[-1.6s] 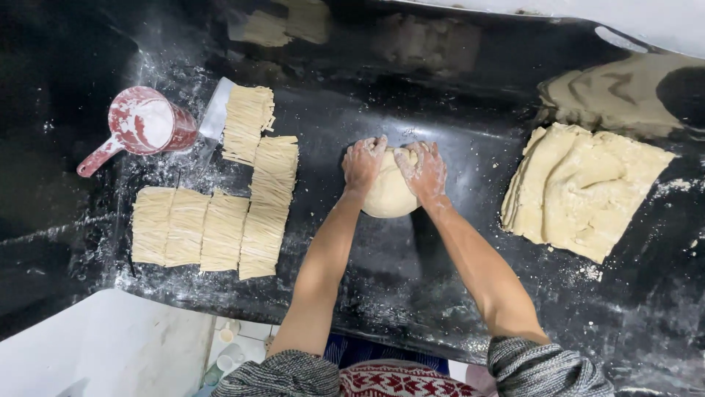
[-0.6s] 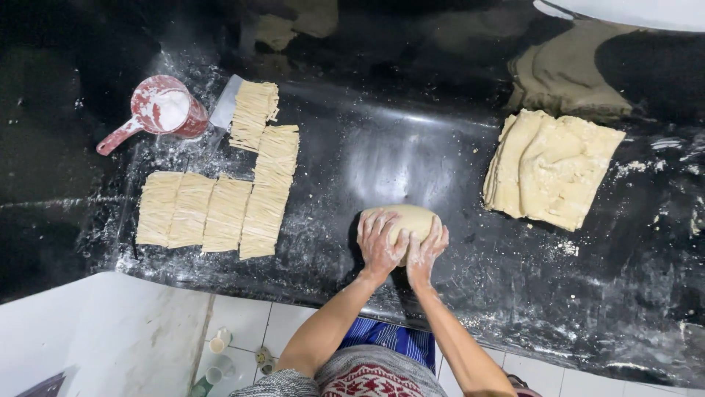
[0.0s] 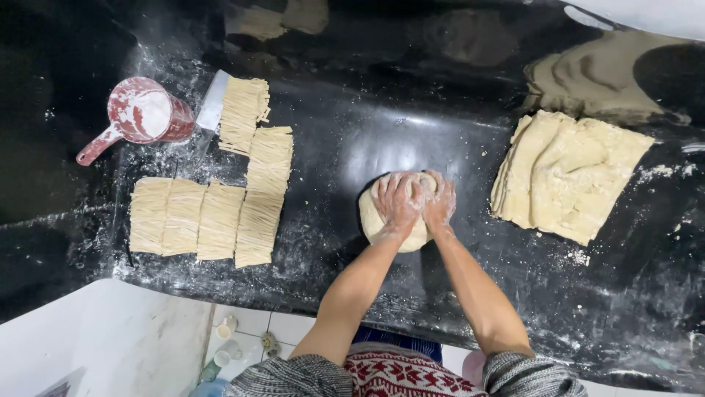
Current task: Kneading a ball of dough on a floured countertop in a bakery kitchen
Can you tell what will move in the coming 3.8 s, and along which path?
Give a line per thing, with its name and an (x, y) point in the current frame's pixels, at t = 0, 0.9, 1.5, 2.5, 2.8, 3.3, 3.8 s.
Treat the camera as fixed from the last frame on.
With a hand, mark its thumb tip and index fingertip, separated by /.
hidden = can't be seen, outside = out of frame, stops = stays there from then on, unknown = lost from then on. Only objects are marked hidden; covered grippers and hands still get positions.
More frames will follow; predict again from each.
ball of pale dough: (397, 212) (369, 256) (362, 217) (380, 249) (394, 231) (394, 190) (400, 227)
left hand: (414, 182)/(413, 177) (371, 247)/(367, 227) (359, 180)/(364, 173) (403, 292)/(396, 255) (406, 250)/(410, 216) (389, 155)/(388, 154) (396, 228)/(391, 208)
right hand: (418, 181)/(426, 172) (381, 267)/(395, 239) (360, 192)/(373, 177) (402, 283)/(409, 260) (407, 261)/(428, 233) (396, 167)/(418, 147) (400, 241)/(434, 219)

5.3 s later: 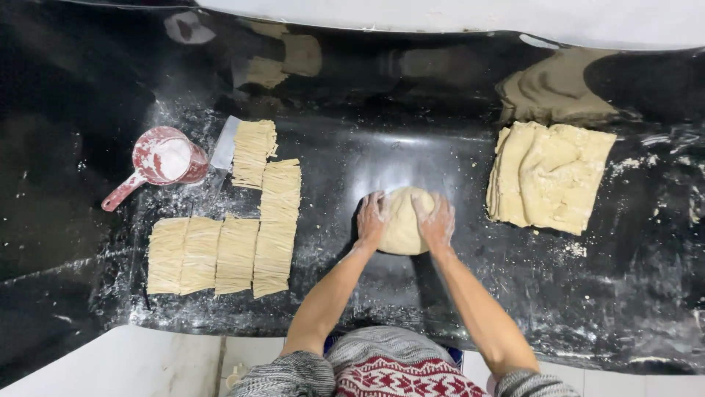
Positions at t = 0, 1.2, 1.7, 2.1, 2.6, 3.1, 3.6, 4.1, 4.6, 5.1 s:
ball of pale dough: (404, 221) (399, 212) (390, 230) (386, 232) (393, 203) (390, 229) (394, 217) (399, 195) (394, 228) (382, 213)
left hand: (388, 199)/(385, 192) (386, 182)/(379, 185) (416, 265)/(393, 221) (395, 244)/(381, 205) (396, 183)/(389, 170) (407, 259)/(390, 225) (393, 225)/(392, 197) (400, 176)/(397, 162) (399, 268)/(378, 228) (381, 197)/(372, 178)
right hand: (414, 198)/(429, 197) (404, 187)/(414, 192) (406, 229)/(422, 221) (380, 257)/(408, 220) (391, 192)/(414, 169) (398, 237)/(422, 220) (373, 242)/(409, 195) (392, 188)/(414, 159) (394, 275)/(416, 239) (370, 246)/(400, 193)

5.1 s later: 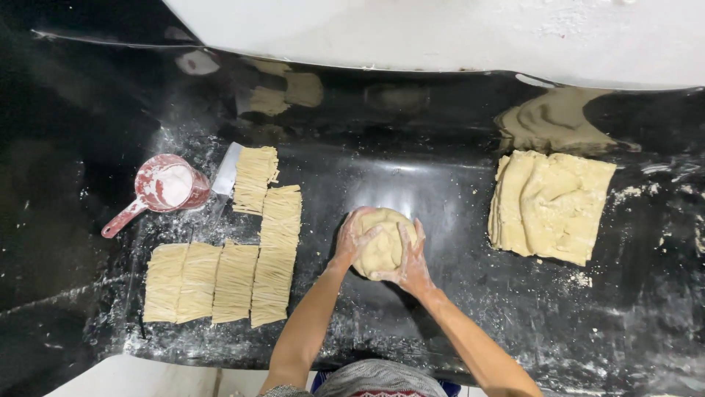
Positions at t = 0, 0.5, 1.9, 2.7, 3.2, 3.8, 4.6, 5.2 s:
ball of pale dough: (383, 243) (390, 227) (400, 246) (411, 236) (405, 241) (397, 247) (405, 211) (396, 250)
left hand: (382, 226)/(373, 207) (390, 202)/(377, 195) (405, 241)/(372, 223) (420, 220)/(399, 197) (397, 216)/(388, 203) (409, 275)/(381, 223) (417, 194)/(396, 182) (390, 261)/(362, 248)
right hand: (371, 277)/(401, 223) (389, 232)/(414, 205) (409, 223)/(415, 218) (424, 212)/(422, 208) (430, 217)/(425, 214) (383, 293)/(424, 247) (409, 213)/(427, 190) (398, 297)/(426, 249)

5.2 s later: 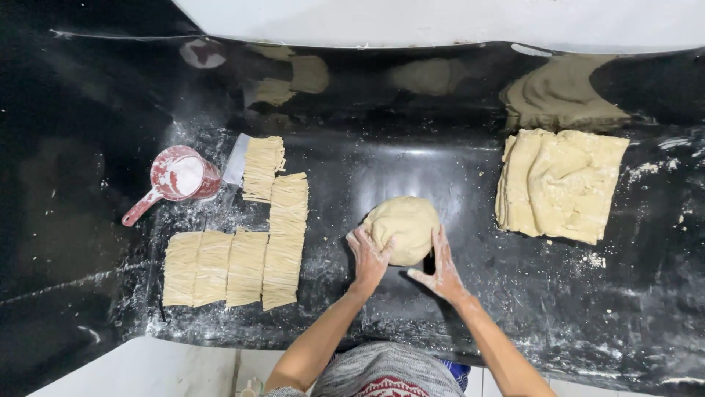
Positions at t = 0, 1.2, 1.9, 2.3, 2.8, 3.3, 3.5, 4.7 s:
ball of pale dough: (401, 229) (398, 255) (396, 238) (395, 236) (403, 251) (398, 224) stops
left hand: (395, 240)/(368, 229) (379, 234)/(370, 238) (391, 212)/(383, 205) (382, 210)/(373, 204) (411, 282)/(388, 234) (394, 214)/(380, 206) (388, 210)/(377, 202) (376, 215)/(375, 219)
right hand: (404, 275)/(431, 226) (398, 269)/(418, 236) (396, 258)/(414, 206) (392, 251)/(409, 202) (396, 295)/(421, 240) (388, 218)/(404, 186) (388, 211)/(406, 185) (398, 227)/(412, 196)

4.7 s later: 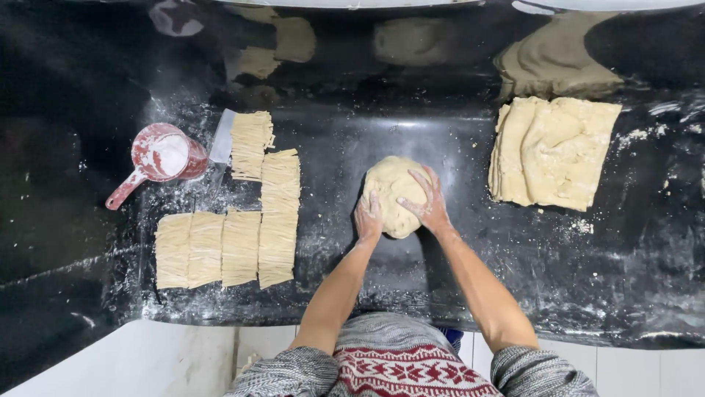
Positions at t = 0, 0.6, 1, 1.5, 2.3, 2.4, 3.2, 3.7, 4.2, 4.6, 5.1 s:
ball of pale dough: (397, 196) (406, 199) (401, 178) (406, 205) (405, 184) (403, 177) (405, 197) (397, 178) (385, 177) (392, 205) (391, 185)
left hand: (373, 190)/(372, 195) (418, 228)/(387, 179) (400, 171)/(382, 162) (397, 206)/(388, 187) (411, 171)/(399, 159) (408, 159)/(397, 154) (384, 205)/(366, 194) (389, 168)/(371, 151) (359, 174)/(350, 181) (378, 199)/(359, 171) (376, 155)/(379, 146)
right hand: (396, 202)/(410, 169) (404, 243)/(425, 183) (399, 193)/(410, 141) (390, 229)/(425, 194) (397, 204)/(420, 154) (399, 189)/(418, 147) (393, 228)/(422, 190) (386, 198)/(408, 145) (380, 194)/(381, 148) (387, 244)/(388, 209) (379, 200)/(409, 152)

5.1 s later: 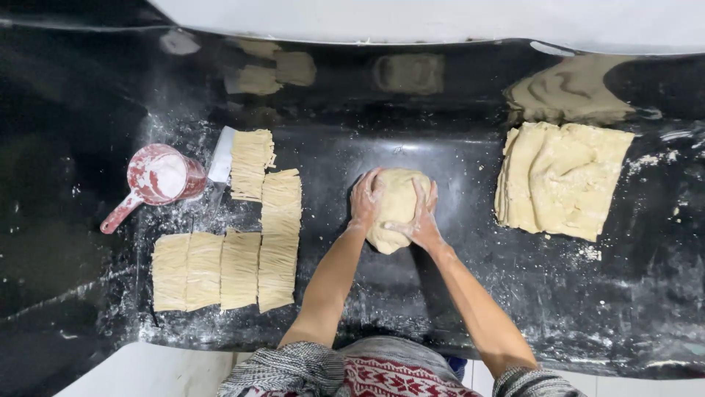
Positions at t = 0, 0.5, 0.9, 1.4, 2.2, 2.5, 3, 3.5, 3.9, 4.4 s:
ball of pale dough: (394, 210) (389, 212) (394, 252) (417, 263) (389, 245) (407, 265) (407, 238) (399, 215) (412, 253) (408, 226)
left hand: (379, 178)/(382, 168) (357, 204)/(359, 191) (370, 240)/(355, 223) (421, 267)/(411, 237) (362, 221)/(369, 210) (423, 288)/(412, 253) (395, 219)/(398, 206) (382, 187)/(378, 190) (410, 264)/(389, 238) (405, 216)/(395, 196)
right hand: (382, 227)/(414, 177) (378, 214)/(407, 175) (421, 247)/(424, 261) (443, 241)/(431, 229) (392, 228)/(408, 213) (426, 274)/(446, 255) (407, 230)/(432, 208) (405, 181)/(414, 174) (417, 265)/(446, 246) (409, 215)/(430, 195)

